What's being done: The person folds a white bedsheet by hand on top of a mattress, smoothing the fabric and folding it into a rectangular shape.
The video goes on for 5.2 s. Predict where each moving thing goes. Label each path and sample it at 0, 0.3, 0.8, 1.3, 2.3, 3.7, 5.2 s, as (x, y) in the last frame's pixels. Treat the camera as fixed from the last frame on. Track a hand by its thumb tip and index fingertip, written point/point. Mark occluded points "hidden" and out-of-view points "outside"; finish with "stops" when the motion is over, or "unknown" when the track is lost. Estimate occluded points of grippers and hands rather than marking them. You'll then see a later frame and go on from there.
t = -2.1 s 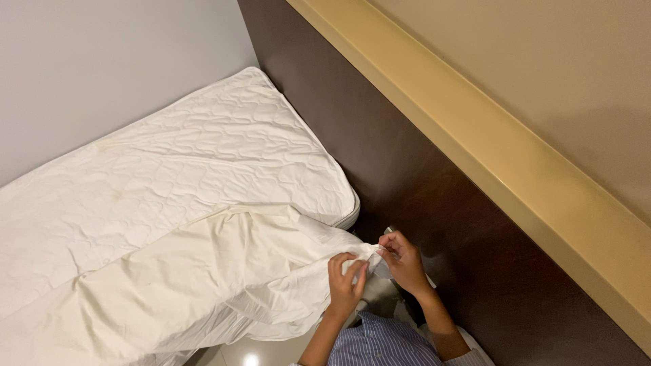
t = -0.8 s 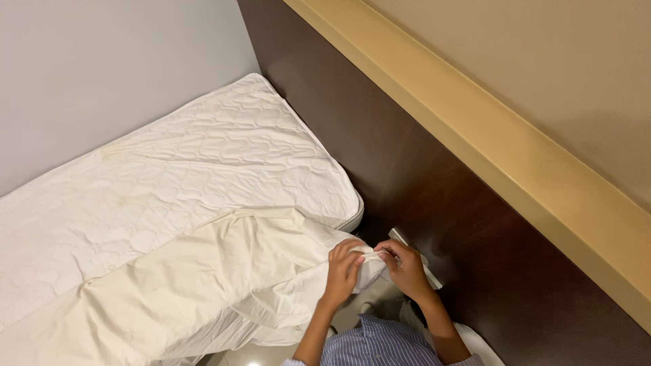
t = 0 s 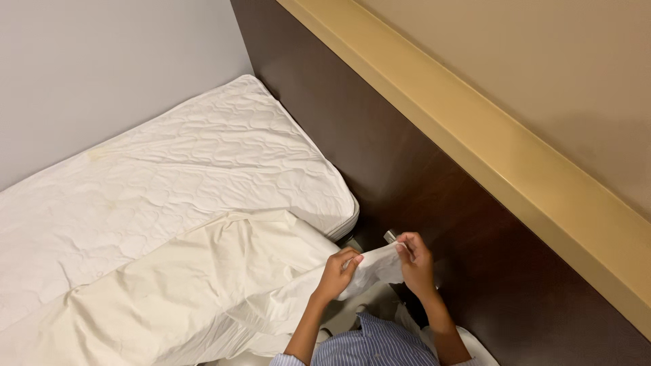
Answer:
white bedsheet: (209, 285) (206, 286) (208, 283) (204, 288) (186, 298) (186, 296) (186, 303)
left hand: (361, 256)/(360, 264) (369, 265)/(367, 261) (354, 253)/(353, 250) (352, 254)/(356, 252) (328, 264)/(332, 261) (348, 265)/(341, 256) (335, 271)/(332, 268)
right hand: (398, 244)/(399, 242) (397, 238)/(399, 234) (405, 235)/(408, 232) (384, 223)/(387, 221) (352, 249)/(355, 255) (375, 235)/(371, 240) (352, 254)/(351, 253)

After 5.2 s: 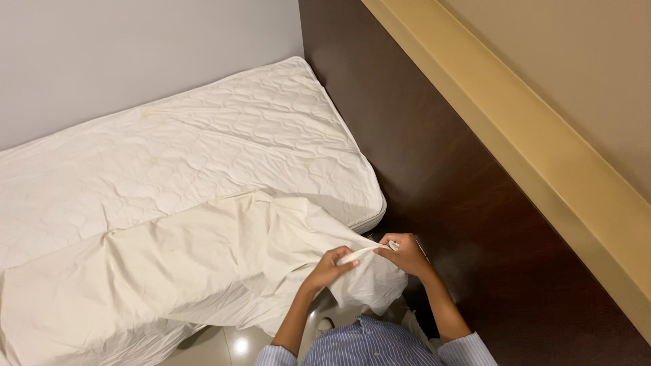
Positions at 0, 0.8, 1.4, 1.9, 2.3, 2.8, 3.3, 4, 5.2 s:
white bedsheet: (214, 264) (214, 264) (215, 264) (214, 265) (214, 265) (200, 270) (196, 250) (288, 171) (299, 167)
left hand: (358, 265)/(356, 260) (361, 258)/(363, 256) (358, 258)/(358, 253) (351, 249)/(352, 245) (379, 283)/(376, 241) (308, 233)/(312, 238) (280, 202)/(272, 209) (292, 112)/(293, 114) (267, 118)/(263, 123)
right hand: (378, 251)/(377, 249) (376, 252)/(376, 251) (380, 254)/(379, 252) (387, 255)/(387, 254) (385, 255)/(386, 255) (361, 247)/(369, 241) (340, 171)/(343, 164) (281, 113)/(281, 113) (323, 120)/(327, 119)

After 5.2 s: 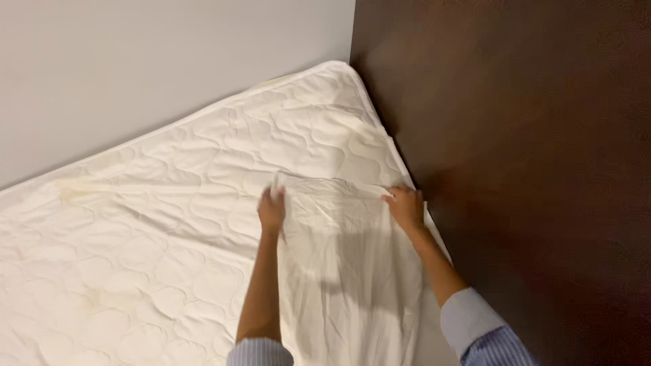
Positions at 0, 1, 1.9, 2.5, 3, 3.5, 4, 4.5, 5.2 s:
white bedsheet: (341, 295) outside outside outside outside outside outside outside outside
left hand: (281, 186)/(273, 187) outside outside outside outside outside outside outside outside
right hand: (380, 195)/(386, 191) outside outside outside outside outside outside outside outside

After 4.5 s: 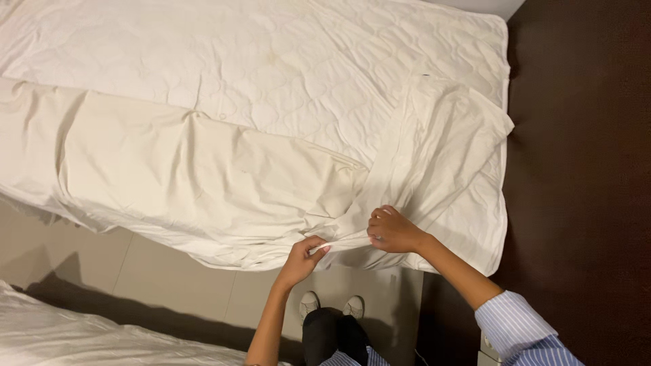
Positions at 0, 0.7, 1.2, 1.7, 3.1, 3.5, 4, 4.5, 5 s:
white bedsheet: (280, 188) (291, 191) (284, 193) (286, 203) (307, 201) (314, 203) (299, 185) (272, 174) (264, 176)
left hand: (328, 249)/(330, 250) (324, 249)/(311, 260) (354, 287)/(350, 294) (332, 300)/(327, 302) (335, 165)/(326, 164) (340, 169)/(344, 162) (332, 172)/(333, 172) (322, 178)/(319, 173) (316, 181)/(319, 178)
right hand: (370, 239)/(378, 240) (380, 213)/(391, 218) (395, 228)/(399, 224) (430, 277)/(442, 271) (412, 208)/(414, 208) (408, 206)/(408, 206) (366, 189)/(371, 170) (352, 198)/(349, 193) (339, 193)/(341, 185)

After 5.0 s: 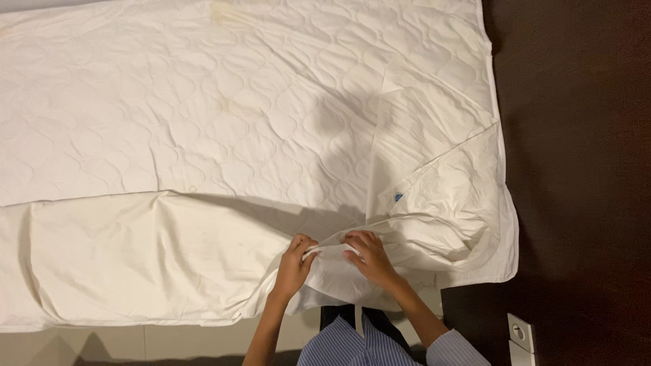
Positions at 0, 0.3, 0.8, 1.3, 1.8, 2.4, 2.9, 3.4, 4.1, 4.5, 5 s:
white bedsheet: (259, 262) (256, 262) (237, 264) (271, 263) (311, 250) (382, 214) (395, 225) (357, 225) (378, 205) (382, 192) (398, 174)
left hand: (317, 252)/(318, 247) (316, 249)/(314, 251) (297, 268)/(292, 276) (267, 248)/(261, 243) (312, 220)/(289, 201) (414, 139)/(412, 133) (408, 189)/(398, 167) (395, 216)/(386, 214) (380, 185)/(371, 179) (373, 181)/(367, 180) (358, 166)/(357, 175)
right hand: (343, 252)/(341, 241) (337, 261)/(338, 253) (335, 260)/(322, 234) (364, 224)/(367, 205) (442, 212)/(457, 223) (474, 215)/(484, 207) (437, 182)/(433, 175) (441, 165)/(445, 161) (446, 93)/(446, 90) (424, 103)/(422, 99) (463, 87)/(482, 81)

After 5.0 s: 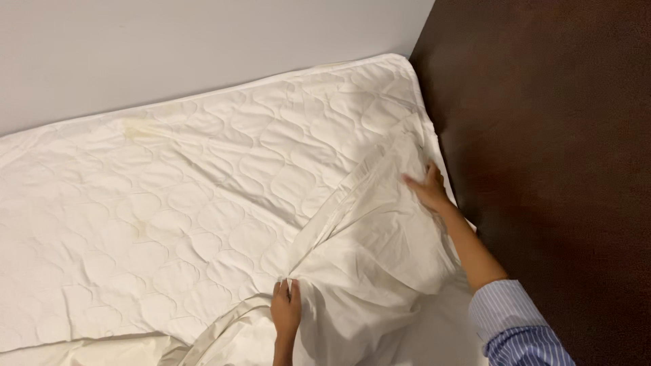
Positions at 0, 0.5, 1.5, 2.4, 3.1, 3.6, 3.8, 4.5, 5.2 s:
white bedsheet: (341, 290) (357, 278) (343, 296) outside outside outside outside outside (239, 352)
left hand: (293, 282)/(296, 291) (327, 247)/(312, 229) (350, 220)/(334, 213) outside outside (170, 365)/(170, 350) (173, 358)/(175, 343) (217, 328)/(207, 302) (241, 297)/(237, 288)
right hand: (404, 177)/(430, 161) (413, 187)/(429, 179) (406, 258)/(426, 258) (242, 344)/(224, 333) (252, 350)/(249, 343) (242, 326)/(241, 318) (248, 307)/(243, 299) (285, 295)/(286, 280) (286, 272)/(285, 250)

